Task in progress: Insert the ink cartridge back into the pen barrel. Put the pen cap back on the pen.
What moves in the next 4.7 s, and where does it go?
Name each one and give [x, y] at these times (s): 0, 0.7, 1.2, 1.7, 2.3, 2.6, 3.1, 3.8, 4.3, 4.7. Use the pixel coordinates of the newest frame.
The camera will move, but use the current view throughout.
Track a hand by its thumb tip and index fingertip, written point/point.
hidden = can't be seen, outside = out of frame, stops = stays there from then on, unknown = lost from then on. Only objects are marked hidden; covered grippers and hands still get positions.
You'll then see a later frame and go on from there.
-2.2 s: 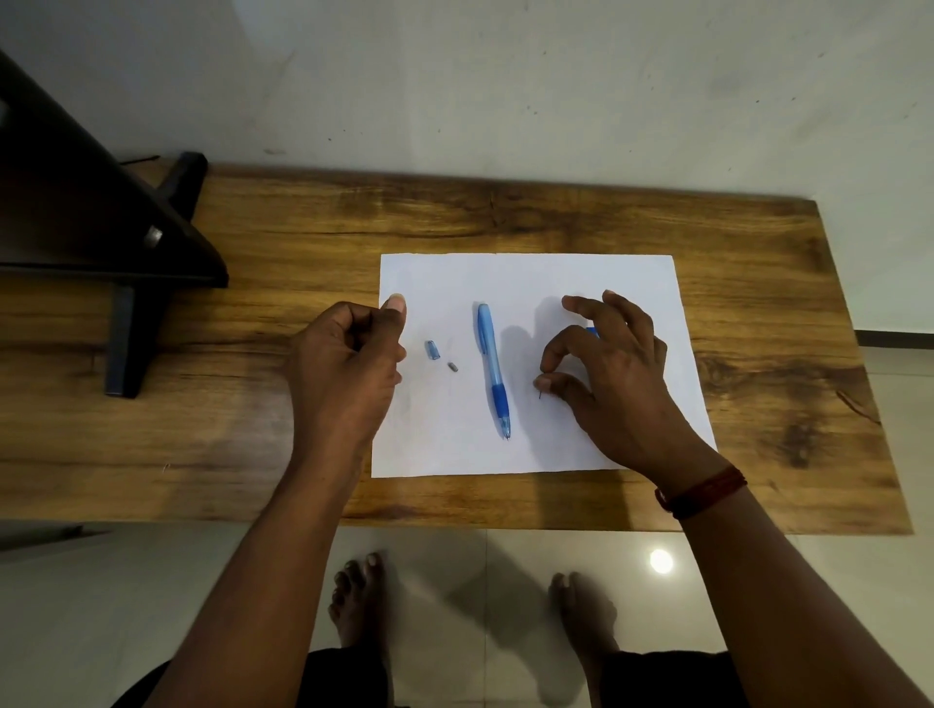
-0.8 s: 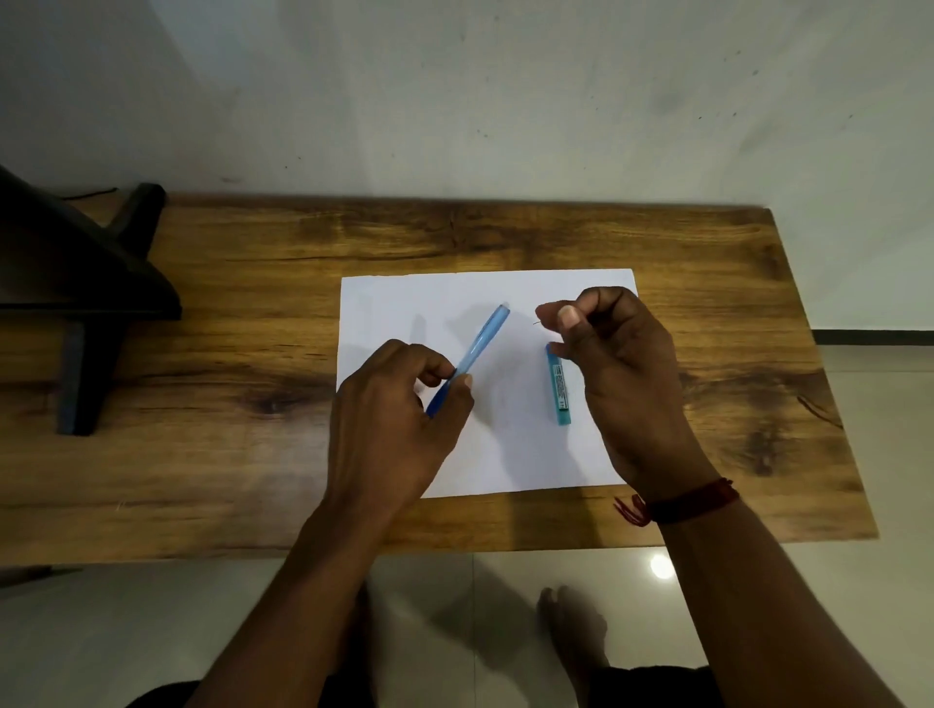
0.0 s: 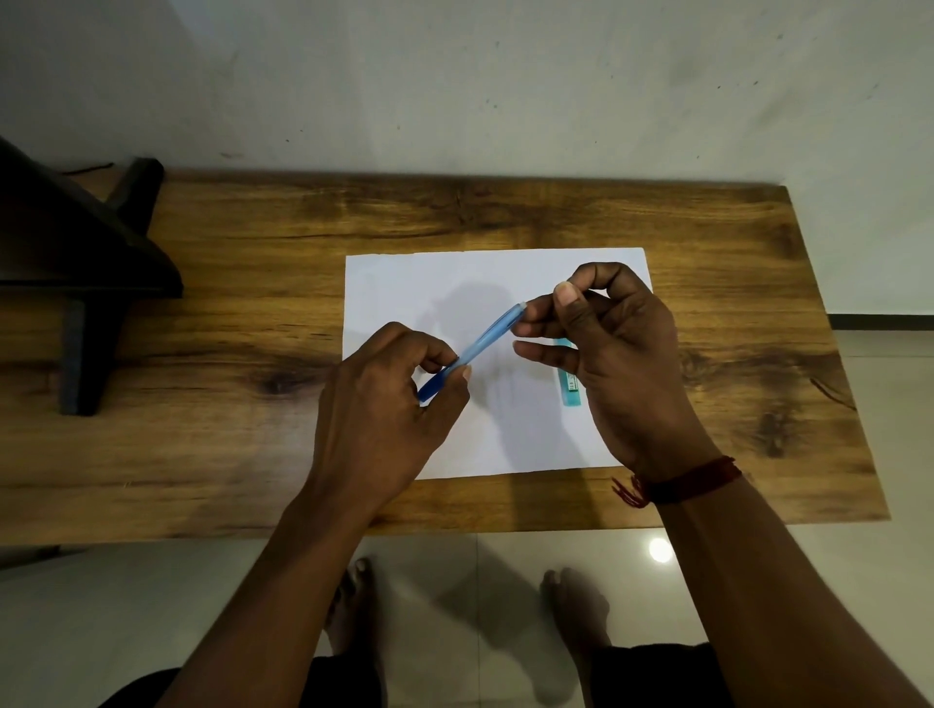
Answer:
blue mechanical pencil: [468, 355] [467, 356] [468, 359] [467, 352] [441, 322] [339, 302] [314, 309] [418, 342] [443, 350] [445, 350]
tiny gray eraser plug: [419, 369] [419, 369] [419, 369] [419, 369] [419, 369] [419, 369] [417, 370] [498, 288] [506, 300] [502, 302]
left hand: [467, 367]/[448, 365] [466, 367]/[447, 366] [464, 370]/[446, 367] [464, 362]/[445, 359] [432, 338]/[418, 331] [344, 309]/[333, 308] [325, 317]/[305, 305] [413, 353]/[414, 329] [435, 363]/[436, 340] [433, 365]/[437, 340]
right hand: [564, 290]/[557, 292] [561, 296]/[554, 297] [544, 304]/[542, 307] [553, 281]/[518, 298] [504, 282]/[475, 300] [440, 329]/[441, 317] [418, 360]/[430, 352] [504, 291]/[507, 278] [518, 300]/[513, 275] [512, 299]/[513, 273]

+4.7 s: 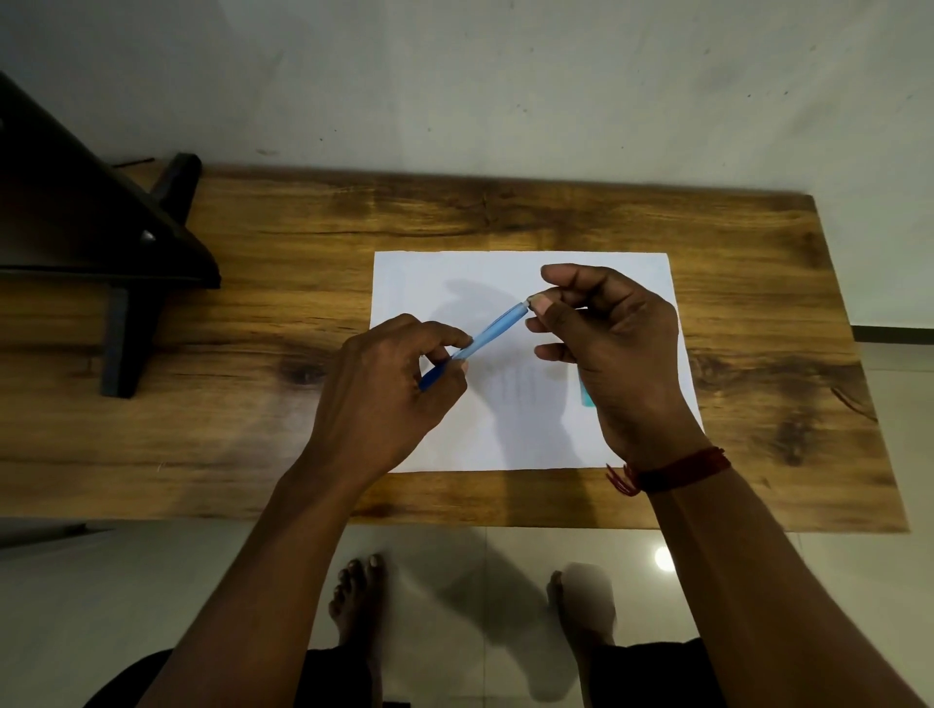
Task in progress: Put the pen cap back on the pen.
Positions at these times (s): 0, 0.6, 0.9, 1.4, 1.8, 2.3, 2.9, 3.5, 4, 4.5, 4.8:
blue mechanical pencil: [471, 347] [460, 348] [452, 347] [442, 347] [413, 339] [371, 342] [363, 345] [399, 343] [442, 341] [480, 339] [493, 341]
small translucent blue cap: [426, 347] [426, 347] [426, 347] [426, 347] [426, 347] [426, 347] [428, 344] [475, 301] [526, 282] [553, 288] [557, 292]
tiny gray eraser plug: [531, 302] hidden hidden hidden [473, 311] [412, 289] [404, 293] [444, 294] [495, 291] [535, 293] hidden
left hand: [461, 361]/[465, 338] [450, 364]/[452, 340] [439, 358]/[442, 335] [421, 356]/[429, 330] [395, 351]/[398, 328] [362, 353]/[368, 333] [354, 354]/[363, 335] [389, 351]/[398, 333] [434, 349]/[441, 330] [470, 349]/[474, 331] [484, 350]/[487, 332]
right hand: [541, 300]/[543, 274] [530, 307]/[530, 282] [526, 319]/[521, 296] [510, 329]/[507, 304] [481, 330]/[484, 297] [436, 340]/[445, 327] [428, 336]/[439, 335] [487, 296]/[484, 275] [536, 283]/[533, 284] [566, 285]/[560, 272] [576, 288]/[568, 279]

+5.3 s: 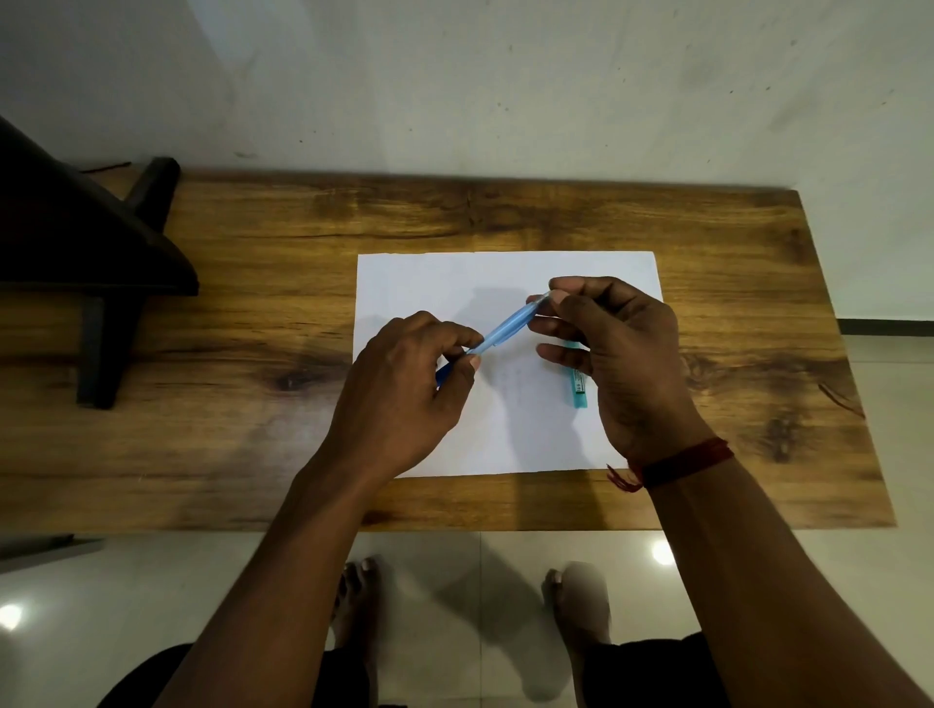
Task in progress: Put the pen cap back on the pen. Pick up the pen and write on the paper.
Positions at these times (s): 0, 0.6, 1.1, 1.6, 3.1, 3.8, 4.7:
blue mechanical pencil: [485, 345] [476, 342] [470, 345] [497, 336] [681, 365] [633, 362] [641, 350]
small translucent blue cap: [546, 298] [531, 290] [514, 292] [552, 270] [787, 316] [733, 292] [737, 302]
left hand: [474, 355]/[477, 335] [469, 353]/[470, 334] [462, 359]/[460, 344] [497, 355]/[486, 328] [434, 405]/[382, 350] [427, 407]/[378, 356] [431, 410]/[375, 354]
right hand: [560, 295]/[550, 288] [576, 269]/[532, 281] [539, 278]/[511, 290] [518, 283]/[497, 276] [766, 291]/[690, 284] [724, 269]/[651, 281] [725, 287]/[672, 290]

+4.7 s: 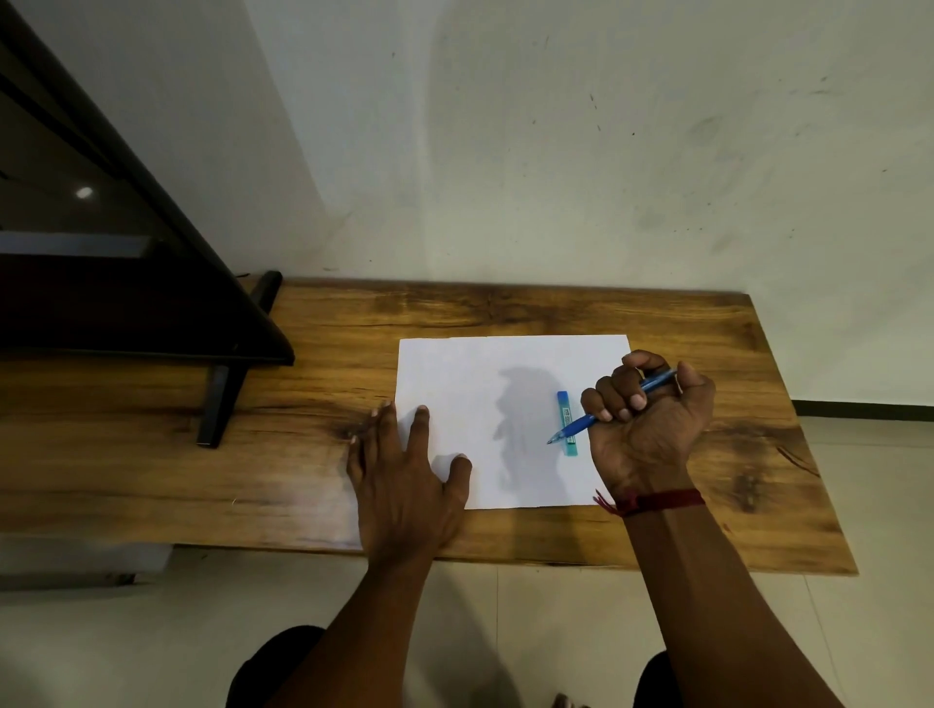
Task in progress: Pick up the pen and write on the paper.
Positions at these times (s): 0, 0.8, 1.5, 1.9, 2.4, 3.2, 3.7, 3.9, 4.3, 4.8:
right hand: [669, 362]/[627, 364] [674, 361]/[636, 362] [669, 359]/[630, 365] [671, 359]/[629, 363] [669, 360]/[628, 363] [671, 358]/[634, 362] [656, 367]/[614, 347] [667, 362]/[613, 347] [653, 362]/[596, 334] [662, 355]/[597, 330]

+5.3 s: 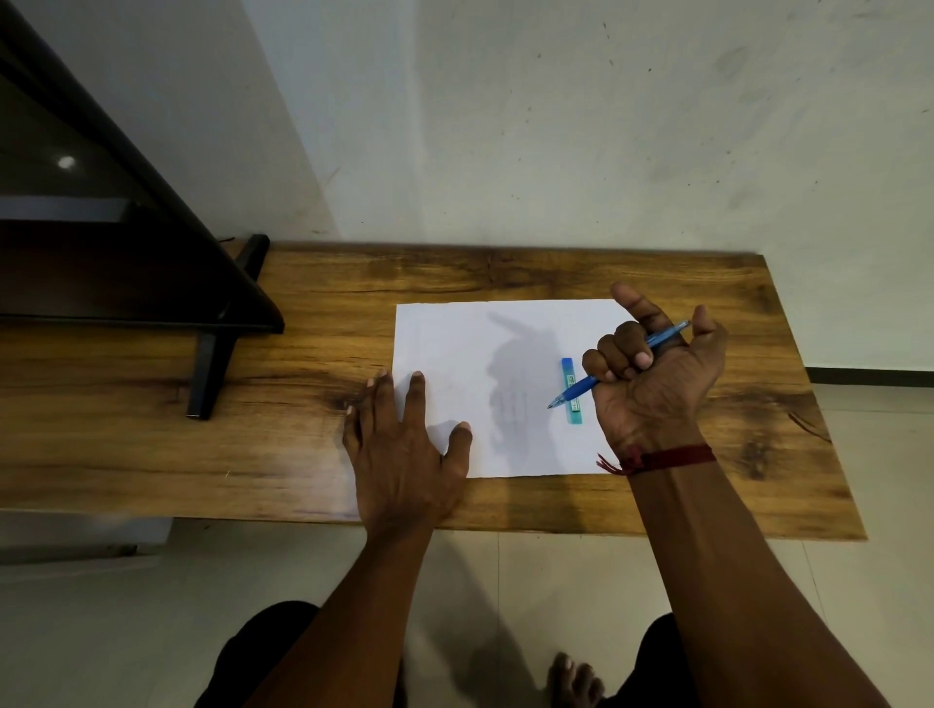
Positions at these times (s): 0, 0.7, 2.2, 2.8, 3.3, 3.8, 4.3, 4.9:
blue mechanical pencil: [619, 365] [601, 358] [608, 354] [605, 359] [586, 359] [545, 374] [502, 384] [509, 392]
small translucent blue cap: [683, 324] hidden [671, 314] [666, 316] [641, 316] [557, 308] [484, 325] [503, 339]
right hand: [680, 312]/[609, 293] [651, 303]/[623, 306] [668, 311]/[618, 313] [653, 318]/[612, 313] [598, 335]/[595, 306] [540, 344]/[543, 334] [484, 347]/[504, 349] [492, 354]/[518, 352]

